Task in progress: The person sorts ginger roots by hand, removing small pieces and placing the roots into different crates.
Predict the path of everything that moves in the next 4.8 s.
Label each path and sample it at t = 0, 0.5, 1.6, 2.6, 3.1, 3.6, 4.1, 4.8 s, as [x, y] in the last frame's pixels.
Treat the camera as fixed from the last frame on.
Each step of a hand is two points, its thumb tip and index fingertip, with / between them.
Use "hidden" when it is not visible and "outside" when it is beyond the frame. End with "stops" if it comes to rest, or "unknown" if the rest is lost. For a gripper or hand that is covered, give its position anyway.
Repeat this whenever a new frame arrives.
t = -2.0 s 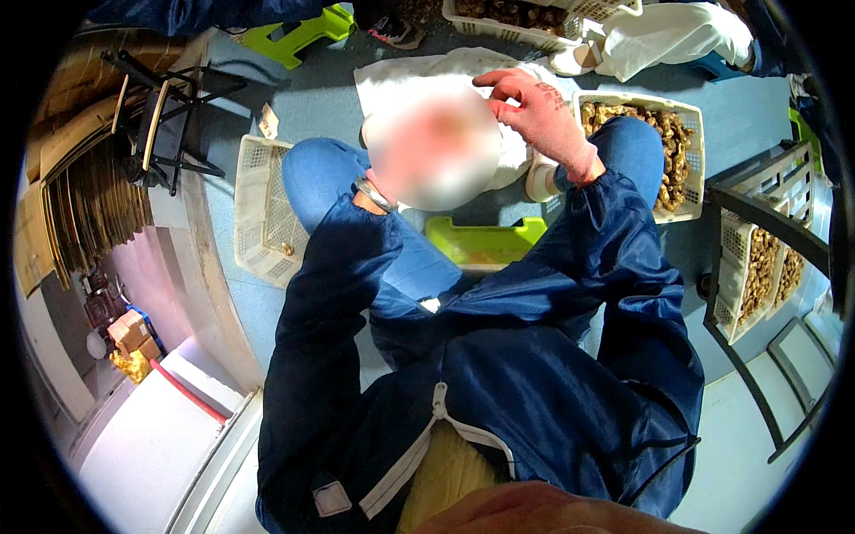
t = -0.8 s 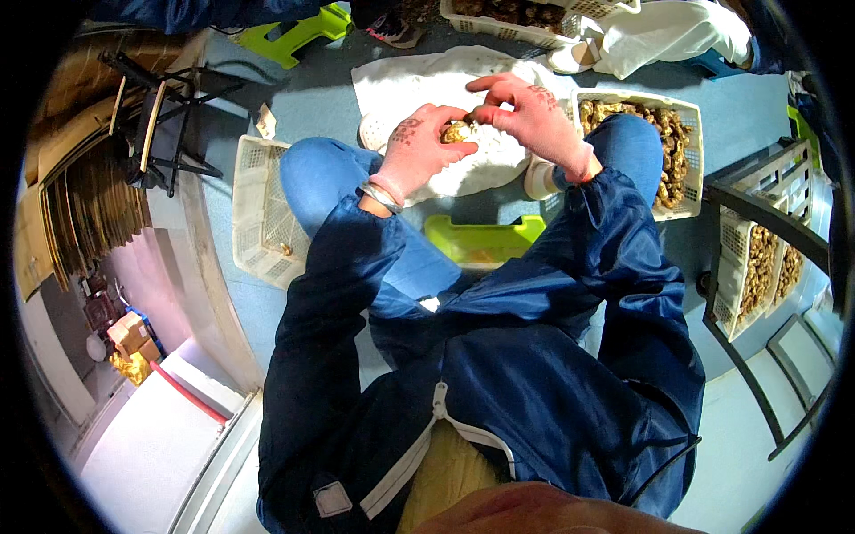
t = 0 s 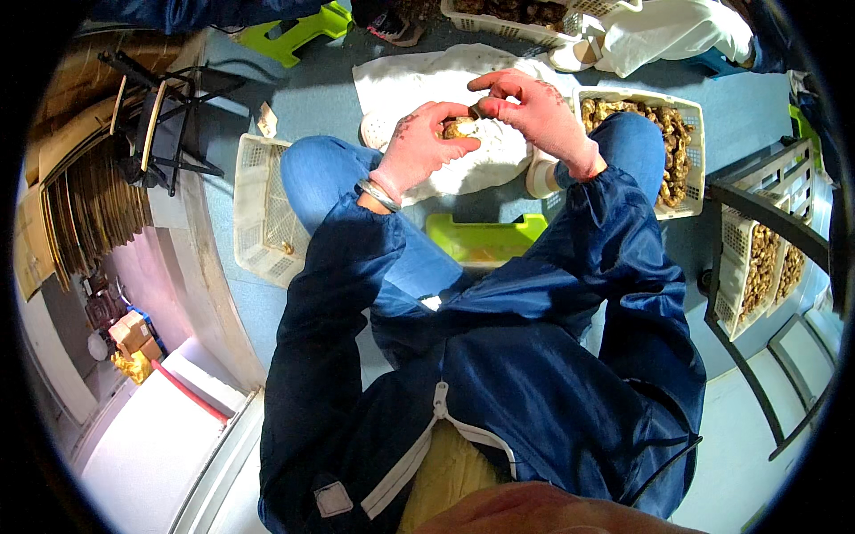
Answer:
right hand: [484, 111]/[475, 96] [485, 106]/[480, 90] [486, 107]/[491, 104] [482, 114]/[489, 115] [490, 107]/[485, 94] [489, 106]/[483, 91] [492, 105]/[488, 97] [486, 116]/[487, 111]

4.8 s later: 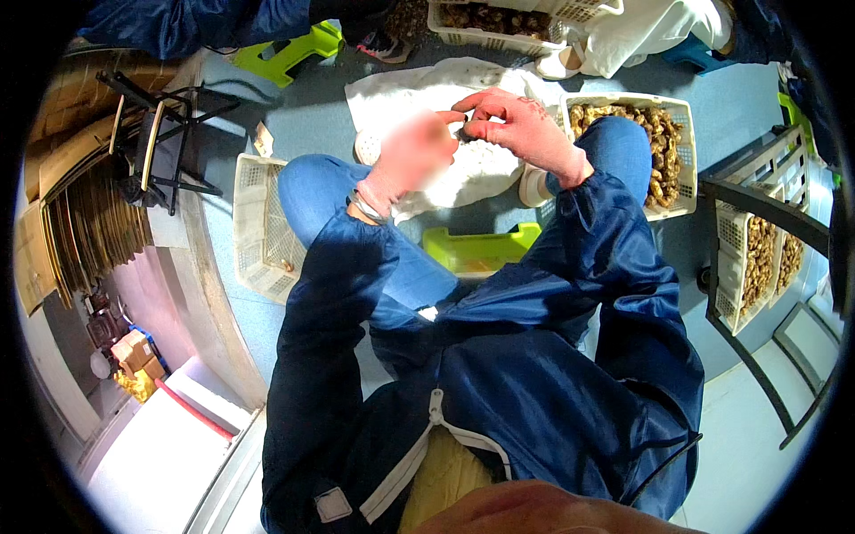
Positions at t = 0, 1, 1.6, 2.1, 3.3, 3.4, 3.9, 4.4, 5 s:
ginger piece with pale cut end: [452, 131] [449, 133] [447, 124] [445, 124] [444, 132] [438, 134] [435, 126] stops
small metal scraping knife: [462, 133] [469, 122] [464, 116] [462, 119] [473, 114] [456, 130] [475, 106] [470, 112] [456, 127]
left hand: [451, 148]/[457, 120] [453, 147]/[457, 118] [445, 127]/[448, 105] [452, 136]/[447, 98] [452, 142]/[454, 105] [451, 142]/[451, 102] [449, 134]/[446, 97] [421, 109]/[447, 107] [414, 102]/[448, 115]
right hand: [472, 129]/[473, 124] [473, 118]/[470, 109] [474, 115]/[470, 105] [473, 116]/[479, 115] [476, 114]/[484, 113] [472, 120]/[476, 121] [481, 109]/[478, 104] [477, 110]/[468, 96] [467, 119]/[465, 120]

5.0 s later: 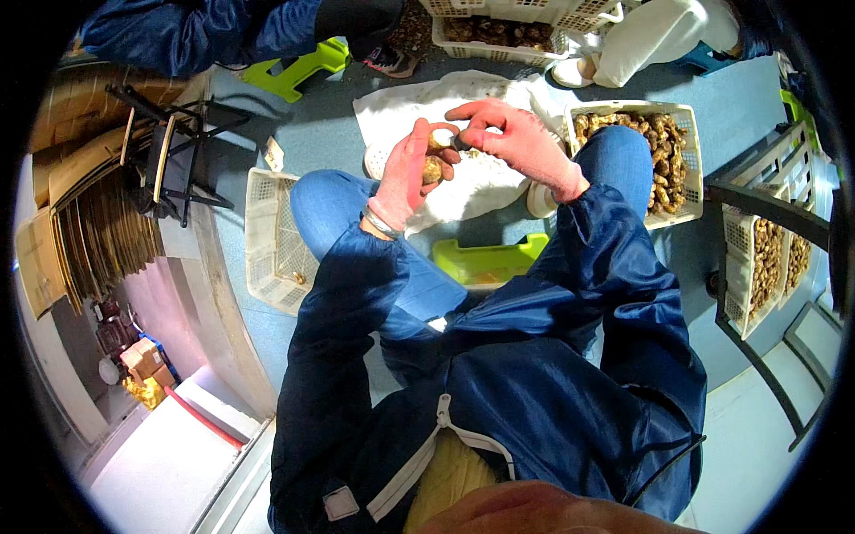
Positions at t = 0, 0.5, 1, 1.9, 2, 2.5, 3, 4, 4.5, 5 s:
ginger piece with pale cut end: [441, 139] [302, 122] [293, 256] [295, 236] stops
small knobby ginger piece: [432, 170] [325, 146] [361, 123] [419, 90] [426, 99] [454, 126] [451, 146] [456, 150] [453, 151] [448, 150]
small metal scraping knife: [458, 142] [489, 111] [487, 110] [482, 107] [479, 107] [470, 121] [469, 141] [467, 145] [465, 144] [461, 140]
left hand: [418, 118]/[451, 129] [285, 111]/[323, 99] [269, 262]/[279, 251] [397, 94]/[412, 76] [418, 107]/[429, 86] [450, 130]/[463, 112] [462, 159]/[466, 135] [469, 166]/[466, 136] [469, 166]/[464, 136] [463, 165]/[459, 136]
right hand: [468, 134]/[468, 134] [493, 110]/[491, 100] [498, 144]/[494, 129] [497, 119]/[491, 105] [496, 114]/[489, 101] [480, 119]/[479, 113] [479, 137]/[475, 131] [481, 134]/[477, 130] [476, 134]/[476, 134] [473, 135]/[472, 136]

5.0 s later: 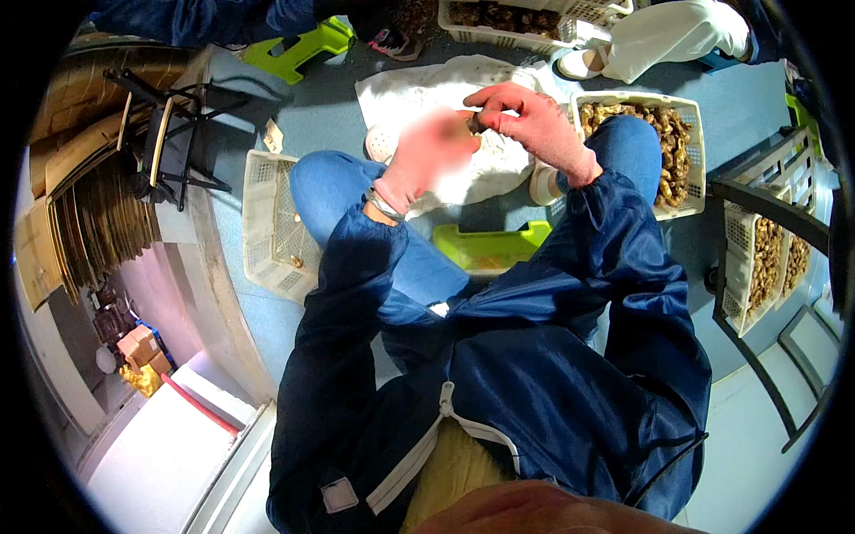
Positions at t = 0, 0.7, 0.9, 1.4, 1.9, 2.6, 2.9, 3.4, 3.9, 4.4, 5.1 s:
small metal scraping knife: [476, 123] [485, 115] [483, 120] [481, 119] [492, 113] [481, 125] [481, 125] [479, 121] [482, 124] [484, 119] [492, 116]
left hand: [475, 148]/[472, 119] [479, 141]/[477, 117] [471, 127]/[480, 110] [468, 129]/[473, 111] [471, 138]/[479, 120] [476, 150]/[476, 121] [476, 149]/[474, 120] [475, 142]/[476, 117] [465, 130]/[470, 111] [468, 137]/[468, 110] [470, 138]/[468, 108]

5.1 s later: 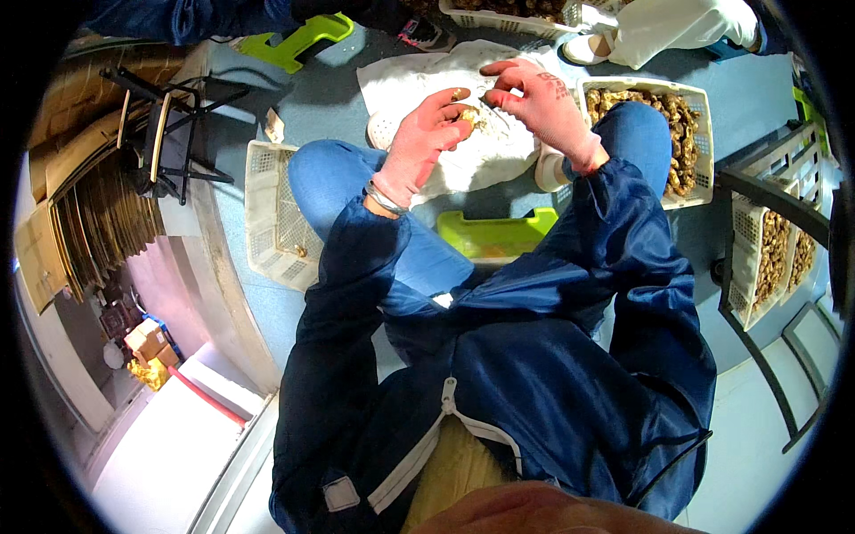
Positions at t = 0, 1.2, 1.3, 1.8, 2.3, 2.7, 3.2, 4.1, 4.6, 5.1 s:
small knobby ginger piece: [469, 117] [454, 125] [460, 123] [456, 122] [453, 124] [450, 122] [452, 119] [450, 112] stops
small metal scraping knife: [486, 103] [467, 116] [480, 106] [471, 112] [470, 109] [468, 115] [468, 110] [471, 109] [467, 107] [472, 102]
left hand: [464, 126]/[462, 95] [466, 133]/[462, 91] [467, 133]/[463, 91] [464, 131]/[459, 95] [460, 132]/[460, 94] [458, 130]/[458, 91] [455, 127]/[457, 91] [456, 128]/[448, 91] [455, 114]/[446, 92] [450, 110]/[443, 98]

